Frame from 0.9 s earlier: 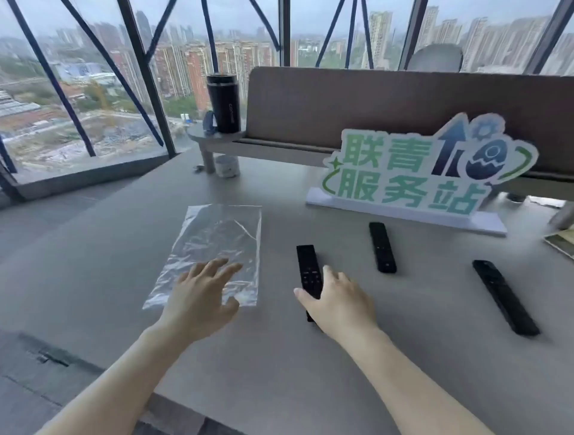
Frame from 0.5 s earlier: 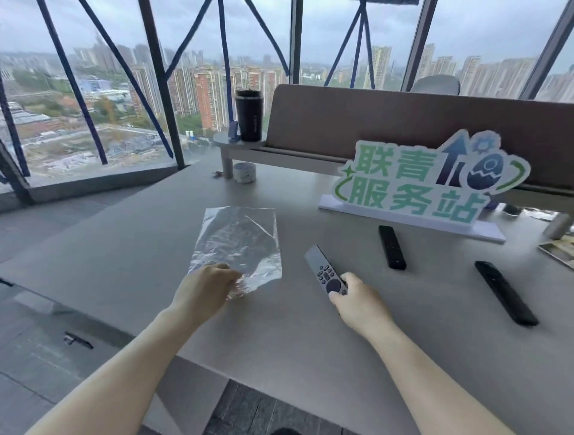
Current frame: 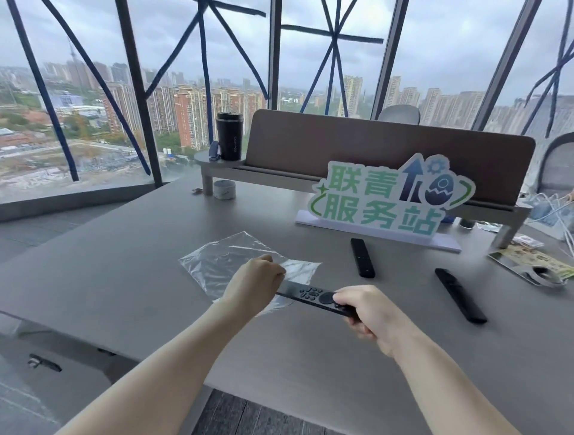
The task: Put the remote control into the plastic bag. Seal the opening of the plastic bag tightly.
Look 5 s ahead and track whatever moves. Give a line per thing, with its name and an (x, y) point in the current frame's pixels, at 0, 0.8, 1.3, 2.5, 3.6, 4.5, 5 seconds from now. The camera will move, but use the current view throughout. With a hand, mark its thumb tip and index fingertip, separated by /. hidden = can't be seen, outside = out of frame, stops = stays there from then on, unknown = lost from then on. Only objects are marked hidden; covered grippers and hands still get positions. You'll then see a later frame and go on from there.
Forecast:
clear plastic zip bag: (240, 267) (268, 267) (293, 274) (296, 284) (341, 246) (407, 268) (400, 272)
black remote with round button pad: (314, 297) (295, 291) (321, 296) hidden hidden hidden hidden
slim black remote control: (362, 257) (359, 252) (372, 292) hidden hidden hidden hidden
long black remote control: (460, 295) (460, 295) (460, 295) (335, 304) (337, 278) (388, 311) (381, 311)
left hand: (276, 274)/(276, 282) (312, 258)/(315, 261) (347, 255)/(350, 254) (347, 265)/(349, 268) (300, 193)/(292, 195) (373, 195)/(378, 194) (374, 197)/(371, 197)
right hand: (335, 302)/(338, 309) (366, 269)/(373, 271) (393, 294)/(398, 313) (363, 300)/(361, 322) (414, 199)/(400, 188) (425, 173)/(427, 156) (384, 197)/(387, 202)

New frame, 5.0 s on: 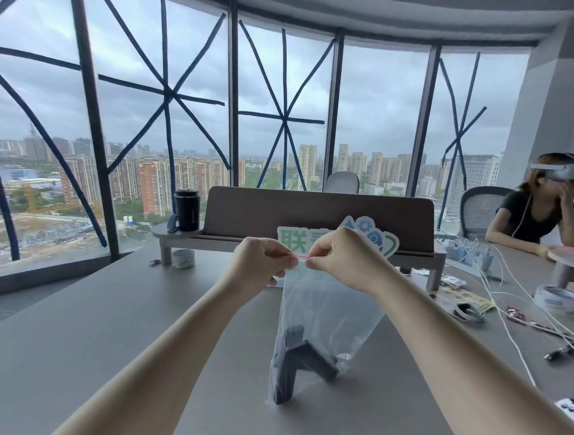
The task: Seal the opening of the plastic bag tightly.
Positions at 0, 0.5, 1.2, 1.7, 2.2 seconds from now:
clear plastic zip bag: (323, 323) (322, 321) (317, 319) (283, 315) (239, 300)
long black remote control: (313, 361) (312, 360) (306, 364) (270, 365) (231, 346)
left hand: (297, 262)/(295, 262) (294, 259)/(297, 262) (289, 253)/(291, 259) (246, 236)/(251, 239) (188, 237)/(190, 240)
right hand: (303, 261)/(307, 264) (299, 256)/(302, 265) (293, 253)/(297, 261) (319, 250)/(322, 258) (286, 237)/(300, 248)

